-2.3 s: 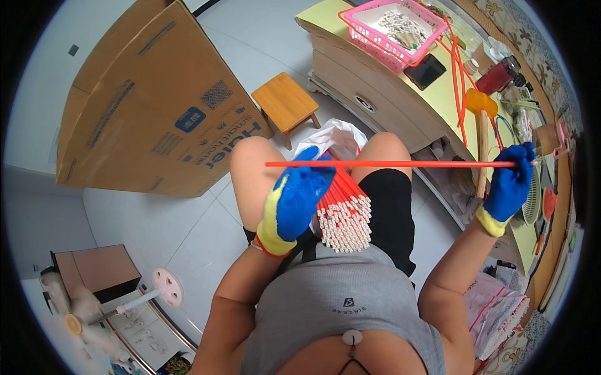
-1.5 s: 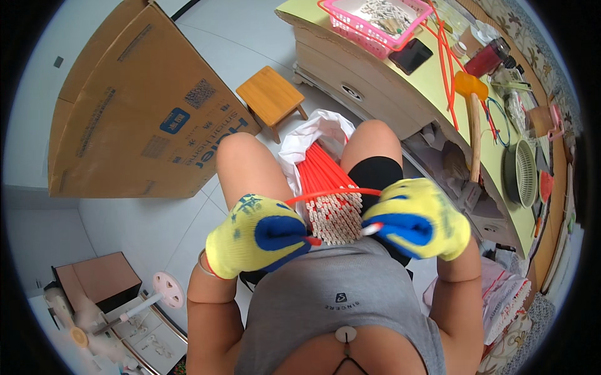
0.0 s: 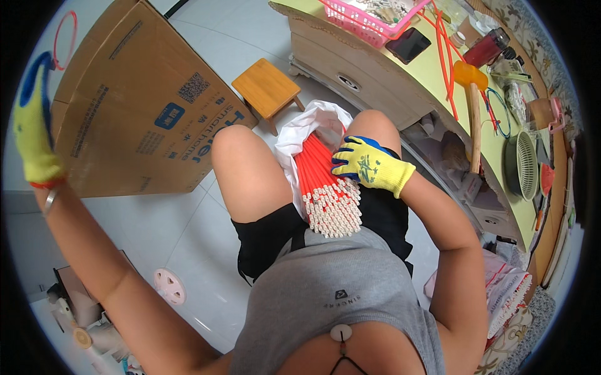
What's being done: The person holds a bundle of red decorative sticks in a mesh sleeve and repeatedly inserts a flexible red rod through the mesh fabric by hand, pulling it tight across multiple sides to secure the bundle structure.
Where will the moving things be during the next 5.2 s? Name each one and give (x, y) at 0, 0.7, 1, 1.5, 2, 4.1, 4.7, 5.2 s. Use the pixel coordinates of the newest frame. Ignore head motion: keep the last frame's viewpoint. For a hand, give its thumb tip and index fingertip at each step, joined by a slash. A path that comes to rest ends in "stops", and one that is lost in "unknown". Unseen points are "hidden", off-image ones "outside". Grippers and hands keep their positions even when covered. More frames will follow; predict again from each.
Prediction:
flexible red rod with white tip: hidden (359, 125) (384, 137) (363, 140) (353, 188) (64, 68) hidden hidden
flexible red rod with white tip: hidden hidden hidden hidden hidden hidden (354, 124) (369, 134)
left hand: (46, 80)/(47, 57) (283, 177)/(288, 168) (317, 176)/(326, 158) (213, 146)/(230, 134) (199, 209)/(217, 223) (44, 75)/(47, 50) (283, 164)/(290, 153) (254, 146)/(267, 120)
right hand: (354, 179)/(337, 172) (406, 121)/(398, 104) (531, 131)/(537, 112) (482, 133)/(483, 118) (512, 167)/(494, 182) (354, 175)/(340, 171) (386, 124)/(381, 108) (497, 129)/(499, 113)

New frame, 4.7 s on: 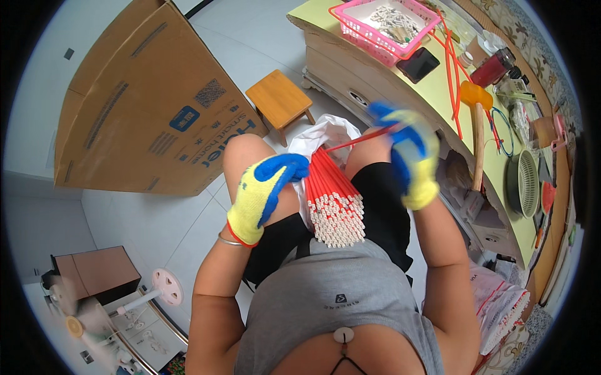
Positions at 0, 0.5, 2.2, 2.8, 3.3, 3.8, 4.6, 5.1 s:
flexible red rod with white tip: (362, 139) (375, 150) (333, 180) (311, 153) (101, 40) hidden hidden hidden
flexible red rod with white tip: hidden hidden hidden hidden hidden (400, 143) (336, 188) (334, 186)
left hand: (294, 173)/(301, 164) (267, 155)/(280, 131) (314, 239)/(319, 225) (297, 227)/(315, 211) (92, 60)/(99, 39) (318, 183)/(324, 162) (304, 245)/(316, 230) (313, 240)/(316, 232)
right hand: (392, 140)/(388, 124) (498, 146)/(501, 131) (359, 232)/(341, 219) (354, 213)/(331, 186) (347, 194)/(333, 184) (520, 135)/(521, 115) (366, 237)/(359, 226) (359, 238)/(351, 223)

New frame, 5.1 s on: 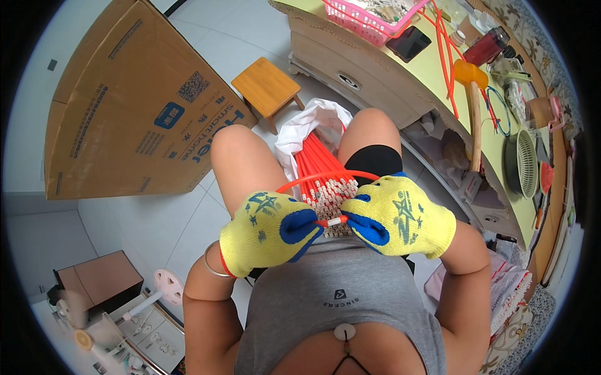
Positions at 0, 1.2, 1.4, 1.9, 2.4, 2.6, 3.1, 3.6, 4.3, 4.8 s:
flexible red rod with white tip: (329, 173) (54, 74) hidden hidden hidden hidden hidden hidden hidden hidden
flexible red rod with white tip: hidden hidden hidden (407, 130) (367, 152) (361, 189) (329, 177) (329, 178) hidden hidden
left hand: (309, 233)/(312, 224) (49, 76)/(49, 53) (173, 99)/(180, 82) (315, 177)/(324, 156) (225, 134)/(245, 135) (223, 217)/(238, 222) (306, 236)/(308, 223) (315, 230)/(315, 225) unknown
right hand: (357, 227)/(349, 213) (344, 179)/(325, 172) (340, 186)/(326, 177) (524, 126)/(525, 105) (474, 129)/(477, 124) (501, 159)/(482, 169) (360, 226)/(350, 213) (358, 224)/(342, 211) (346, 176)/(329, 169) (534, 126)/(533, 108)

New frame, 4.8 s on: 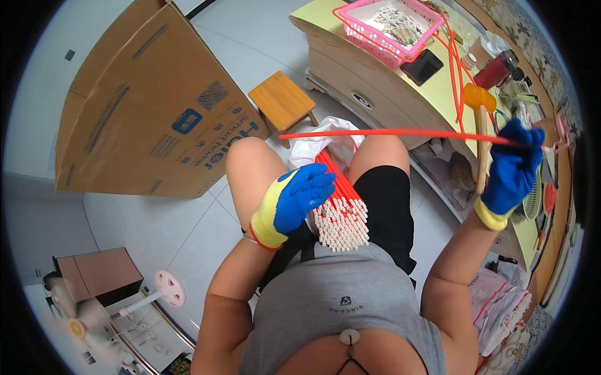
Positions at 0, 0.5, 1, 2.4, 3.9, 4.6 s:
flexible red rod with white tip: (413, 132) (380, 152) (369, 194) (340, 193) (66, 80) hidden
left hand: (313, 185)/(324, 170) (284, 170)/(303, 158) (230, 162)/(249, 184) (327, 240)/(331, 231) (67, 64)/(65, 52) (318, 177)/(333, 168)
right hand: (535, 149)/(535, 132) (495, 167)/(499, 159) (476, 159)/(478, 156) (362, 235)/(343, 221) (356, 198)/(339, 190) (538, 170)/(537, 146)

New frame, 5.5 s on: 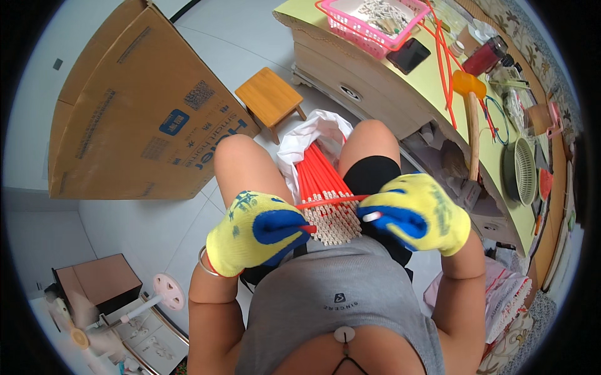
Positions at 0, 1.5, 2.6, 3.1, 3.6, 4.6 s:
flexible red rod with white tip: (332, 201) (63, 71) hidden hidden hidden hidden
flexible red rod with white tip: hidden hidden (355, 145) (355, 197) (329, 182) (303, 165)
left hand: (297, 237)/(301, 225) (56, 74)/(57, 47) (235, 144)/(253, 123) (253, 229)/(257, 232) (317, 238)/(317, 227) (291, 211)/(292, 194)
right hand: (380, 227)/(367, 207) (336, 193)/(313, 188) (484, 153)/(483, 140) (482, 176)/(460, 178) (367, 233)/(341, 211) (347, 204)/(331, 173)

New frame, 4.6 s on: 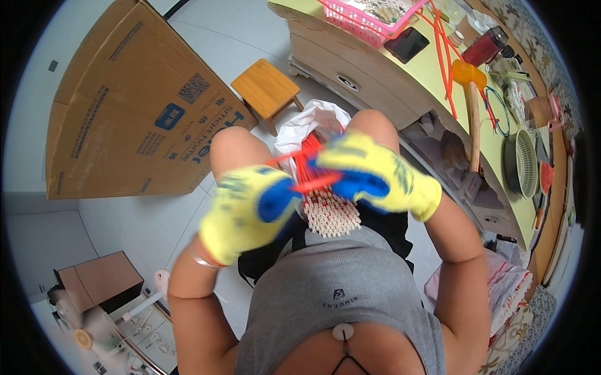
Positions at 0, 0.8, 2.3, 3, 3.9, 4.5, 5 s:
flexible red rod with white tip: hidden (358, 128) (320, 173) (318, 182) (57, 59) hidden hidden
flexible red rod with white tip: hidden hidden hidden hidden hidden (321, 209) (397, 120)
left hand: (287, 204)/(288, 186) (267, 171)/(279, 158) (303, 231)/(312, 213) (299, 228)/(316, 209) unknown
right hand: (346, 196)/(328, 164) (402, 130)/(392, 113) (345, 226)/(337, 213) (341, 216)/(334, 202) (328, 186)/(307, 186) (337, 240)/(319, 235) (537, 142)/(538, 122)

